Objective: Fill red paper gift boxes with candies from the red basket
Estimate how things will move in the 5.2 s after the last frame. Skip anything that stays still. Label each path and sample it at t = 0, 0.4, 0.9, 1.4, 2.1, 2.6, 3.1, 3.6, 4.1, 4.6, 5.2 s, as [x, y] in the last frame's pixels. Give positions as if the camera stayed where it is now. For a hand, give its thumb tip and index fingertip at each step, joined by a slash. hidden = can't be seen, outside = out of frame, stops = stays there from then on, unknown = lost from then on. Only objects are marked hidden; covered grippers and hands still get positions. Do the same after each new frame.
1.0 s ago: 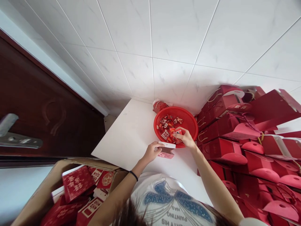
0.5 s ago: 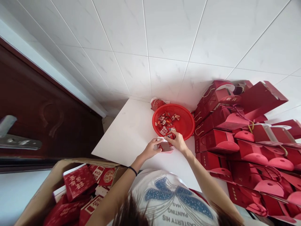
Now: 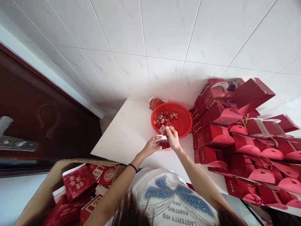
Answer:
red paper gift box with gold characters: [164, 144] [162, 145] [165, 145] [164, 152] [165, 158] [200, 154] outside [300, 113] outside outside [253, 107]
few red wrapped candies: [168, 130] [163, 133] hidden hidden hidden hidden hidden hidden hidden hidden hidden
left hand: [161, 147]/[163, 138] [162, 147]/[163, 138] [161, 148]/[163, 139] [160, 145]/[163, 142] [164, 144]/[164, 144] [167, 137]/[169, 137] [170, 141]/[168, 143] [167, 143]/[167, 144] [166, 146]/[166, 147] [165, 165]/[163, 166] [166, 164]/[164, 164]
right hand: [167, 126]/[164, 133] [162, 132]/[160, 137] [171, 143]/[173, 136] [172, 144]/[170, 148] [174, 149]/[173, 154] [222, 152]/[214, 154] outside outside outside outside [260, 104]/[256, 107]

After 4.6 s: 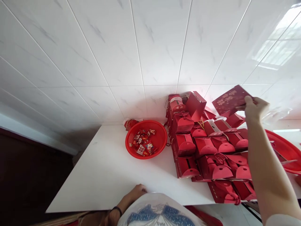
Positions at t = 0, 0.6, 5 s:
red paper gift box with gold characters: [231, 101] [205, 112] hidden
right hand: [240, 99]/[240, 100] [208, 109]/[208, 112] [152, 190]/[150, 187]

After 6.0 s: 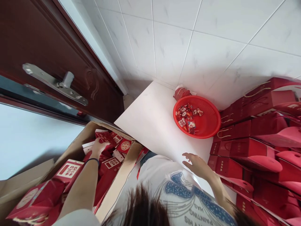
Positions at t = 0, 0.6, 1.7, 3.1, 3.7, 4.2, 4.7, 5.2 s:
red paper gift box with gold characters: [128, 143] [153, 145] [174, 143] [177, 143] stops
red snack packet with cartoon print: hidden hidden [190, 125] [189, 122] [172, 124] [166, 129] stops
right hand: [184, 161]/[181, 156] [170, 144]/[169, 134] [191, 125]/[192, 120] [196, 120]/[196, 119] [187, 121]/[184, 123] [180, 121]/[176, 112] [194, 120]/[191, 119] [189, 119]/[189, 116]

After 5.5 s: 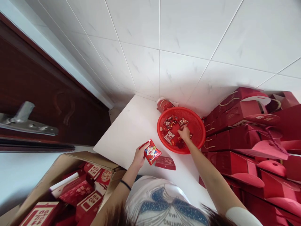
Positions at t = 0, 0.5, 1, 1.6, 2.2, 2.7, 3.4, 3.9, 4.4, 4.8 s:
red snack packet with cartoon print: [151, 152] [151, 150] [151, 156] [149, 156] [151, 151] [140, 173] [148, 198] outside stops
handful of red wrapped candies: [182, 130] [168, 128] [172, 130] [173, 131] [168, 132] [183, 140] [188, 166] [179, 177] [176, 171] [177, 171]
left hand: [151, 143]/[150, 145] [151, 143]/[149, 146] [152, 144]/[151, 146] [151, 145]/[150, 147] [151, 143]/[149, 146] [143, 151]/[144, 148] [146, 157]/[154, 161] [160, 180]/[156, 171] [162, 159]/[161, 163] [161, 158]/[166, 159]
right hand: [178, 130]/[178, 128] [165, 131]/[163, 127] [169, 130]/[167, 128] [169, 127]/[168, 126] [162, 132]/[164, 130] [178, 131]/[180, 133] [185, 156]/[185, 156] [174, 169]/[174, 169] [171, 164]/[171, 163] [173, 163]/[172, 163]

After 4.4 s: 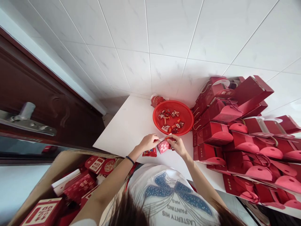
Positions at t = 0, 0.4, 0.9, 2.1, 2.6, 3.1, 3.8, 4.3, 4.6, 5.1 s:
red paper gift box with gold characters: [163, 146] [165, 144] [165, 143] [165, 143] [162, 143] [166, 144] [168, 143] [165, 144] [168, 143] [171, 148]
red snack packet with cartoon print: [150, 153] [150, 153] [150, 153] [150, 153] [172, 139] [179, 138] [168, 137] hidden hidden hidden
left hand: [159, 141]/[159, 145] [159, 140]/[163, 141] [161, 145]/[163, 138] [162, 141]/[164, 140] [166, 136]/[166, 133] [164, 139]/[165, 138] [165, 146]/[165, 137] [165, 146]/[164, 138] [163, 145]/[165, 138] [164, 137]/[167, 134]
right hand: [167, 140]/[167, 141] [169, 143]/[168, 143] [171, 137]/[171, 140] [169, 140]/[169, 139] [171, 138]/[170, 136] [183, 134]/[182, 134] [172, 136]/[169, 135] [168, 142]/[163, 143] [173, 136]/[171, 133] [175, 138]/[174, 136]

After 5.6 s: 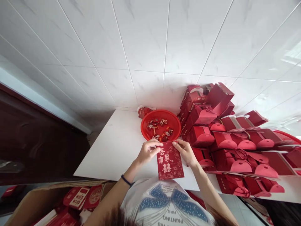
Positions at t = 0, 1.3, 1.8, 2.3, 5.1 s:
red paper gift box with gold characters: [170, 161] outside [239, 59] [214, 70] [203, 79]
left hand: [161, 148]/[164, 146] [154, 169]/[157, 168] [153, 176]/[155, 174] [150, 174]/[154, 172] unknown
right hand: [173, 142]/[173, 148] outside [256, 57]/[252, 57] [225, 62]/[224, 63] [157, 162]/[156, 164]

